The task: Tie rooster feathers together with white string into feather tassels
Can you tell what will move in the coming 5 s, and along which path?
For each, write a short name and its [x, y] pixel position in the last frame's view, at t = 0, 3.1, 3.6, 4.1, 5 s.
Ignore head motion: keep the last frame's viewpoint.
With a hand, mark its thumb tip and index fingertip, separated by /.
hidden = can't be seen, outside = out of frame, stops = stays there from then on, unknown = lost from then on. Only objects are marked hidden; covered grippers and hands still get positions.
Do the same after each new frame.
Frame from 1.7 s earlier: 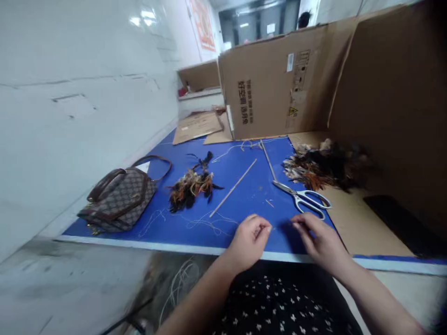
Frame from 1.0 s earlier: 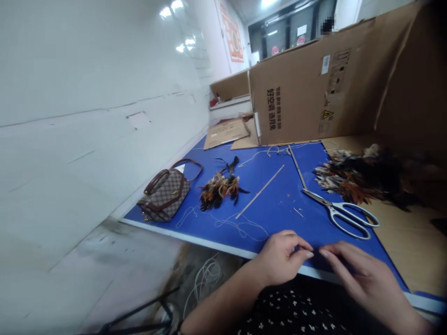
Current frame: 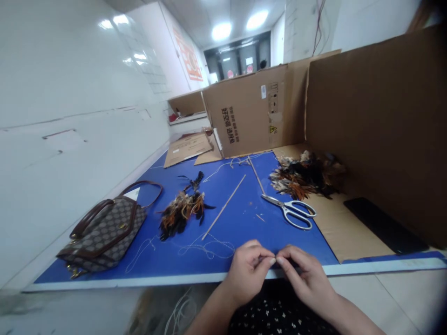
white string bundle: [232, 164] [224, 161] [222, 165] [225, 167] [246, 186]
left hand: [274, 258]/[276, 262] [200, 160]/[199, 166] [196, 185]/[196, 194] [205, 190]/[205, 193] [231, 193]/[233, 198]
right hand: [282, 259]/[280, 266] [270, 166]/[272, 170] [213, 172]/[213, 168] [217, 175]/[218, 173] [244, 197]/[238, 195]

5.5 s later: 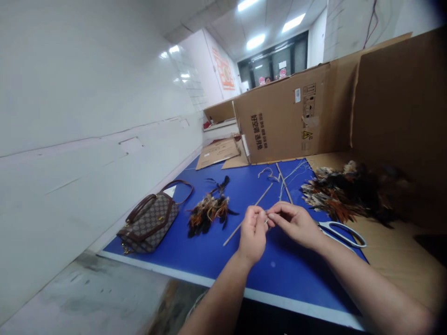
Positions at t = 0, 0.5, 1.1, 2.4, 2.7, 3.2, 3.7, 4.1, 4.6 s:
white string bundle: [279, 197] [276, 201] [276, 204] [271, 205] [271, 205] [271, 203] [270, 206] stops
left hand: [264, 212]/[266, 216] [265, 214]/[265, 218] [268, 220]/[268, 219] [266, 216]/[267, 217] [266, 216]/[267, 217] [266, 219]/[268, 222] [266, 221]/[269, 224] [265, 222]/[267, 225] [265, 224]/[266, 229]
right hand: [270, 215]/[268, 218] [271, 213]/[270, 213] [269, 220]/[269, 223] [267, 219]/[262, 210] [267, 218]/[264, 212] [268, 217]/[267, 216] [266, 217]/[268, 221] [267, 218]/[264, 214] [266, 223]/[266, 222]

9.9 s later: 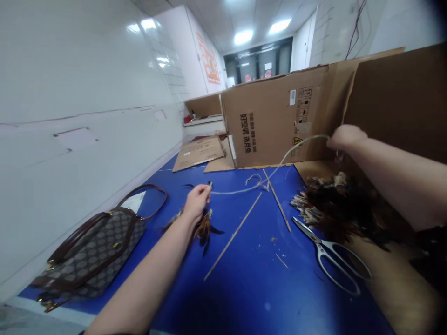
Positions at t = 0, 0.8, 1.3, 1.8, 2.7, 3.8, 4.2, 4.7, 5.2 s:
white string bundle: [274, 171] [257, 186] [346, 208] [337, 261] [168, 212] stops
single white string: [253, 180] [241, 183] [261, 167] [250, 181] stops
left hand: [213, 188]/[210, 191] [222, 155]/[219, 159] [219, 134]/[217, 139] [231, 200]/[230, 189] [169, 194]/[158, 189] [222, 240]/[227, 228] [254, 237]/[255, 230] [287, 234]/[291, 237] [311, 219]/[303, 214]
right hand: [326, 136]/[339, 139] [266, 189]/[267, 188] [347, 201]/[338, 201] [346, 220]/[335, 214] [344, 247]/[339, 248] [281, 236]/[280, 237] [318, 219]/[321, 219] [329, 209]/[323, 208] [324, 209]/[321, 208]

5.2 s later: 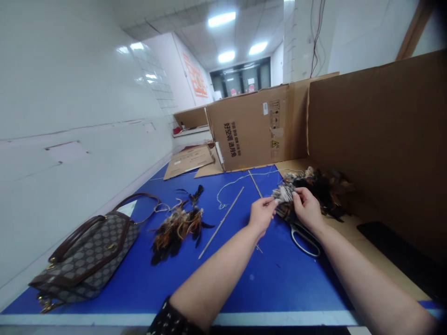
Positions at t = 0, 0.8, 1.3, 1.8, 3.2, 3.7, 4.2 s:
small bunch of rooster feathers: [284, 195] [253, 204] [253, 213] [253, 214] [259, 216] [258, 219] [259, 222]
left hand: [281, 201]/[278, 200] [247, 194]/[247, 198] [248, 204]/[247, 208] [248, 207]/[249, 210] [259, 214]/[261, 212] [256, 212]/[259, 217] [256, 213]/[258, 219]
right hand: [292, 194]/[291, 194] [283, 202]/[285, 191] [266, 220]/[257, 216] [270, 213]/[266, 202] [265, 210]/[264, 217] [259, 215]/[260, 220] [260, 215]/[261, 222]

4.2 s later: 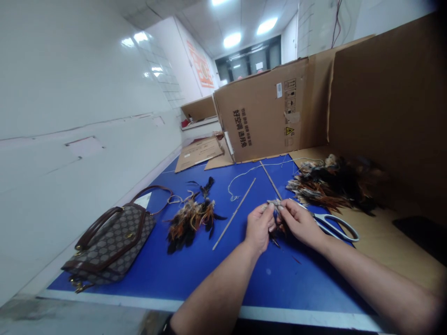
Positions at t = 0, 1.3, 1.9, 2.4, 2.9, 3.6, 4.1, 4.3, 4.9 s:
small bunch of rooster feathers: [277, 214] [269, 212] [275, 215] [272, 212] [270, 216] [274, 223] [274, 223] [276, 222] [273, 231]
left hand: [273, 204]/[275, 211] [269, 202]/[271, 207] [279, 208]/[280, 214] [278, 207]/[277, 205] [274, 206]/[281, 209] [292, 225]/[284, 221] unknown
right hand: [277, 206]/[278, 214] [292, 195]/[293, 204] [282, 210]/[275, 207] [283, 204]/[282, 210] [280, 213]/[273, 211] [281, 215]/[274, 213] [274, 220]/[272, 219] [277, 211]/[277, 214] [281, 210]/[271, 203]

